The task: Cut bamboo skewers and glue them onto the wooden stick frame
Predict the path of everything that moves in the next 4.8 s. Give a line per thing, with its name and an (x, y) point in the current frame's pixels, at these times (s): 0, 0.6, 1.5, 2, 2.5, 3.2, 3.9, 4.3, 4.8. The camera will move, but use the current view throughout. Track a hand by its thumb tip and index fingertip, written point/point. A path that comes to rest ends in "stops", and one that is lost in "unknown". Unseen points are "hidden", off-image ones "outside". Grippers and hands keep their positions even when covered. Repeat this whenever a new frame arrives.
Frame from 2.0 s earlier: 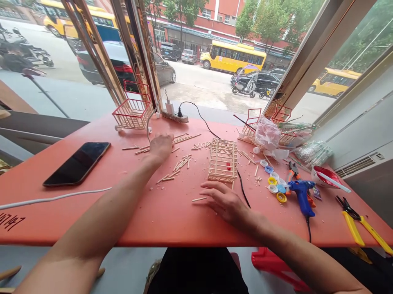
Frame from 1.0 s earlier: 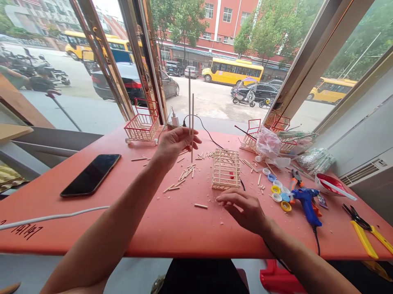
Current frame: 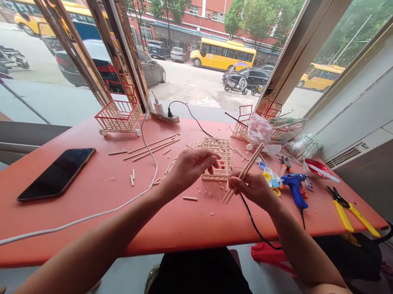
bamboo skewer: (243, 175) (225, 178) (222, 191) (210, 178) (218, 193) (219, 181) (217, 177) (216, 175) (216, 173)
bamboo skewer: (244, 172) (227, 176) (220, 193) (212, 177) (219, 193) (220, 181) (217, 177) (217, 175) (217, 173)
left hand: (217, 158)/(220, 163) (229, 176)/(233, 180) (220, 191)/(232, 193) (210, 162)/(204, 166) (209, 194)/(212, 195) (229, 189)/(222, 193) (228, 179)/(223, 185) (228, 178)/(224, 183) (228, 175)/(225, 181)
right hand: (226, 179)/(228, 189) (211, 191)/(219, 198) (245, 163)/(244, 172) (219, 196)/(219, 203) (229, 189)/(233, 198) (239, 152)/(230, 143) (221, 149)/(214, 143) stops

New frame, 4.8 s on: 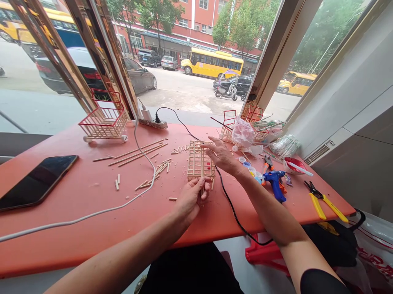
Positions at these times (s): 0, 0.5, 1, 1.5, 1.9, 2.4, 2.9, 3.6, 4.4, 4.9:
left hand: (211, 173)/(210, 180) (209, 174)/(209, 180) (208, 177)/(209, 180) (208, 175)/(209, 179) (208, 175)/(210, 179) (215, 182)/(213, 188) (214, 179)/(211, 186) (210, 172)/(208, 179) (210, 168)/(208, 177) (208, 172)/(208, 177)
right hand: (205, 150)/(200, 146) (205, 151)/(199, 146) (205, 149)/(199, 146) (206, 146)/(200, 146) (207, 148)/(201, 143) (215, 144)/(205, 143) (207, 144)/(204, 148) (206, 144)/(200, 145) (205, 148)/(197, 147) (204, 149)/(198, 148)

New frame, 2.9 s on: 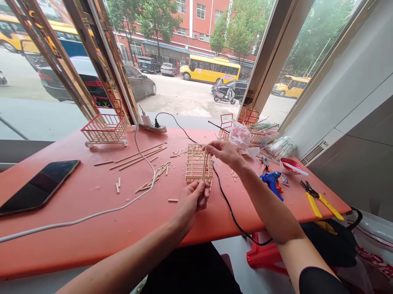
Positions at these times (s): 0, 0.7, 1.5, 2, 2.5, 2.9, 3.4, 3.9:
left hand: (210, 180)/(208, 187) (207, 173)/(206, 180) (207, 170)/(206, 178) (205, 173)/(206, 178) (202, 177)/(206, 178) stops

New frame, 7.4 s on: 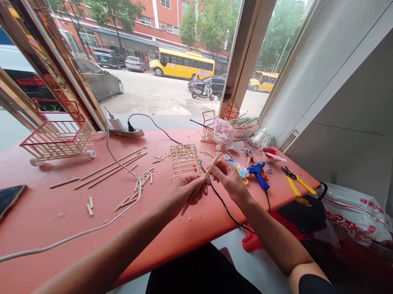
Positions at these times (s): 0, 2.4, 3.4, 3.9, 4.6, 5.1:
bamboo skewer: (203, 180) (209, 186) (198, 172) (200, 175) (202, 179) (204, 181)
bamboo skewer: (203, 183) (193, 209) stops
yellow-handled pliers: (295, 180) hidden (219, 186) (215, 186) (215, 191) (218, 195)
left hand: (211, 176)/(211, 186) (212, 189)/(204, 197) (204, 176)/(199, 187) (205, 177)/(202, 187) (208, 181)/(203, 189) (210, 186)/(205, 192)

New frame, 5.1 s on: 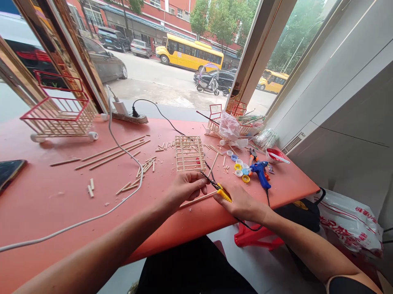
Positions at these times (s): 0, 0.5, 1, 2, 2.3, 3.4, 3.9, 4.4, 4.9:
bamboo skewer: (209, 175) (213, 173) (212, 176) (213, 176) (213, 177) (211, 179) (192, 171) (193, 183) (207, 187)
bamboo skewer: (199, 199) (199, 199) (199, 199) (199, 199) (199, 199) hidden (193, 169) (197, 170) (211, 172)
yellow-handled pliers: (220, 190) (224, 184) (223, 188) (223, 189) (223, 190) (244, 161) (241, 154) (242, 156) (219, 161)
left hand: (215, 180)/(208, 186) (216, 176)/(212, 185) (215, 177)/(210, 188) (215, 177)/(214, 188) (215, 178)/(212, 189) (204, 184)/(207, 188) (198, 174)/(198, 178) (200, 184)/(199, 186) (219, 185)/(215, 188)
right hand: (212, 193)/(221, 197) (218, 193)/(226, 191) (217, 195)/(226, 196) (216, 196)/(220, 195) (215, 197)/(219, 195) (241, 158)/(237, 165) (234, 151)/(234, 159) (235, 154)/(234, 160) (208, 172)/(212, 168)

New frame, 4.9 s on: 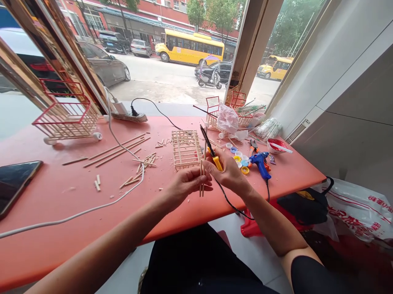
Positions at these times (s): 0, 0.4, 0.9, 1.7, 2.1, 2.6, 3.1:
bamboo skewer: (204, 163) (205, 162) (201, 161) (207, 166) (202, 159) (212, 167) (213, 169)
yellow-handled pliers: (212, 152) (210, 161) (207, 161) (218, 151) (230, 162) (230, 172) (227, 172)
left hand: (212, 176)/(211, 179) (213, 177)/(213, 179) (210, 172)/(211, 176) (214, 169)/(213, 177) (206, 170)/(208, 172) (212, 177)/(218, 169) (213, 179)/(217, 168)
right hand: (201, 163)/(207, 160) (203, 170)/(208, 166) (201, 168)/(204, 166) (204, 158)/(210, 160) (222, 169)/(223, 170) (223, 181)/(221, 178) (221, 183)/(222, 180)

